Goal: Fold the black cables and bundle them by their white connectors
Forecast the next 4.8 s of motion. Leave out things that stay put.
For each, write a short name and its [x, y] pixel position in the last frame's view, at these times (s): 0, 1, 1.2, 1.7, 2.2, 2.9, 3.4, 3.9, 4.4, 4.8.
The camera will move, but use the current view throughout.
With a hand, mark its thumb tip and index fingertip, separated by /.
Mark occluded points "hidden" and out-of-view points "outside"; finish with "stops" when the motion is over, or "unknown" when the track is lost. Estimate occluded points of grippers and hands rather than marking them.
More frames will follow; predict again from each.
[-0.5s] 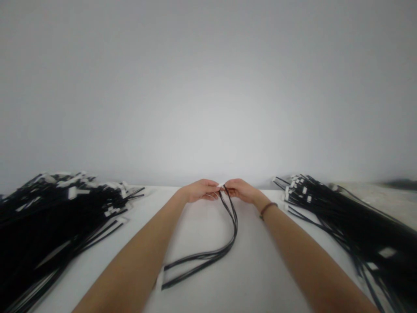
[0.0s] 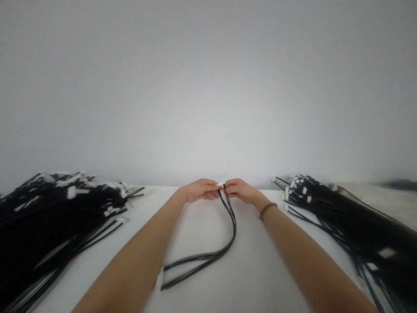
black cable with white connectors: [231, 241] [227, 237] [227, 238] [227, 239] [227, 233] [228, 231] [229, 234] [230, 234] [229, 235] [228, 230]
left hand: [220, 188]/[221, 190] [221, 183]/[224, 184] [221, 183]/[222, 185] [221, 185]/[223, 185] [223, 188]/[224, 185] [221, 189]/[224, 186] [222, 192]/[224, 189] [222, 190]/[223, 188] [222, 191]/[224, 185] [224, 194]/[228, 181]
right hand: [226, 192]/[224, 191] [224, 192]/[223, 191] [225, 192]/[223, 191] [225, 191]/[223, 190] [225, 189]/[223, 188] [225, 189]/[223, 188] [223, 194]/[222, 191] [224, 193]/[221, 189] [220, 196]/[219, 188] [218, 194]/[217, 184]

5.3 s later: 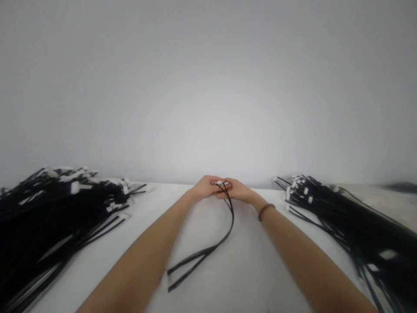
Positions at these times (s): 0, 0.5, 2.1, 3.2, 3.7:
black cable with white connectors: [230, 230] [222, 185] [192, 191] [181, 211] [178, 215]
left hand: [225, 188]/[228, 183] [198, 169]/[195, 165] [163, 166]/[170, 163] [173, 164]/[176, 163] [173, 163]/[177, 164]
right hand: [220, 198]/[216, 185] [224, 200]/[222, 196] unknown

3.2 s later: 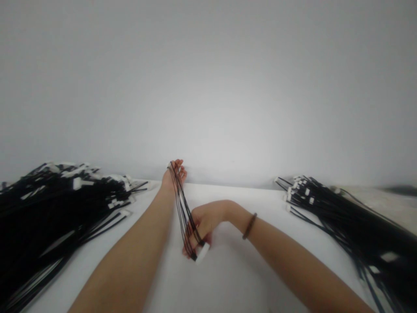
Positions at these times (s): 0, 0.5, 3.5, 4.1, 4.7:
left hand: [175, 162]/[178, 161] [175, 161]/[178, 162] [305, 229]/[307, 216] [316, 212]/[313, 210] [316, 202]/[317, 200]
right hand: [189, 257]/[190, 256] [183, 272]/[195, 257] [205, 198]/[196, 199] [227, 181]/[219, 180] [226, 181]/[218, 181]

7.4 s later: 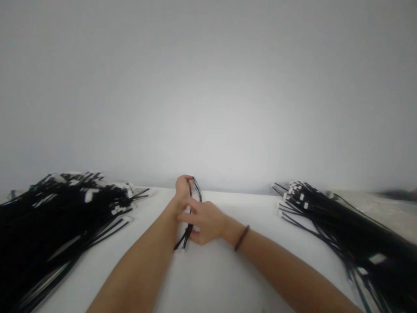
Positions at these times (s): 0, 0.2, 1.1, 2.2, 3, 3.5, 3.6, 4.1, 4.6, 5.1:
black cable with white connectors: [197, 198] [193, 208] [193, 196] [208, 191] [211, 209] stops
right hand: [190, 234]/[181, 221] [178, 257]/[180, 245] [213, 195]/[210, 193] [223, 183]/[223, 183] [220, 189]/[222, 193] [218, 192]/[219, 195] stops

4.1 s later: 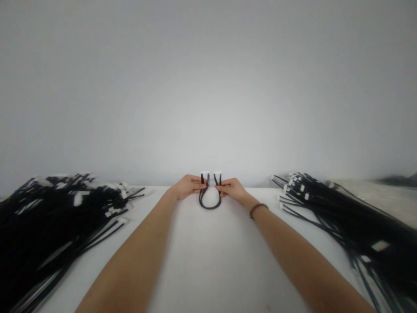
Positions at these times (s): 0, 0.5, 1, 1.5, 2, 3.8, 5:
left hand: [206, 187]/[208, 184] [207, 187]/[208, 184] [207, 187]/[209, 184] [207, 188]/[208, 184] [207, 188]/[209, 184] [208, 176]/[207, 173] [203, 185]/[204, 177]

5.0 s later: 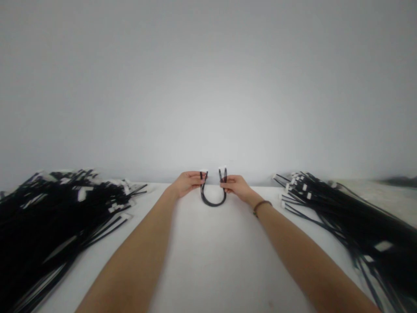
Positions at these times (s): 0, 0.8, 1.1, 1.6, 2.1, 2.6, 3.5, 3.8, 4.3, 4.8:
black cable with white connectors: [213, 204] [213, 210] [213, 210] [213, 210] [213, 210] [213, 209] [230, 235] [231, 235] [233, 237] [234, 238]
left hand: [205, 183]/[206, 175] [205, 183]/[207, 177] [206, 183]/[207, 177] [205, 183]/[207, 177] [206, 183]/[207, 177] [203, 180]/[206, 173] [213, 187]/[215, 187] [215, 188]/[218, 187] [216, 191]/[219, 189] [216, 193]/[219, 191]
right hand: [220, 185]/[220, 183] [218, 193]/[220, 189] [217, 193]/[219, 189] [217, 194]/[219, 190] [217, 194]/[218, 190] [218, 193]/[219, 189] [220, 182]/[219, 188] [220, 185]/[221, 190] [221, 187]/[221, 190] [221, 188]/[224, 193]

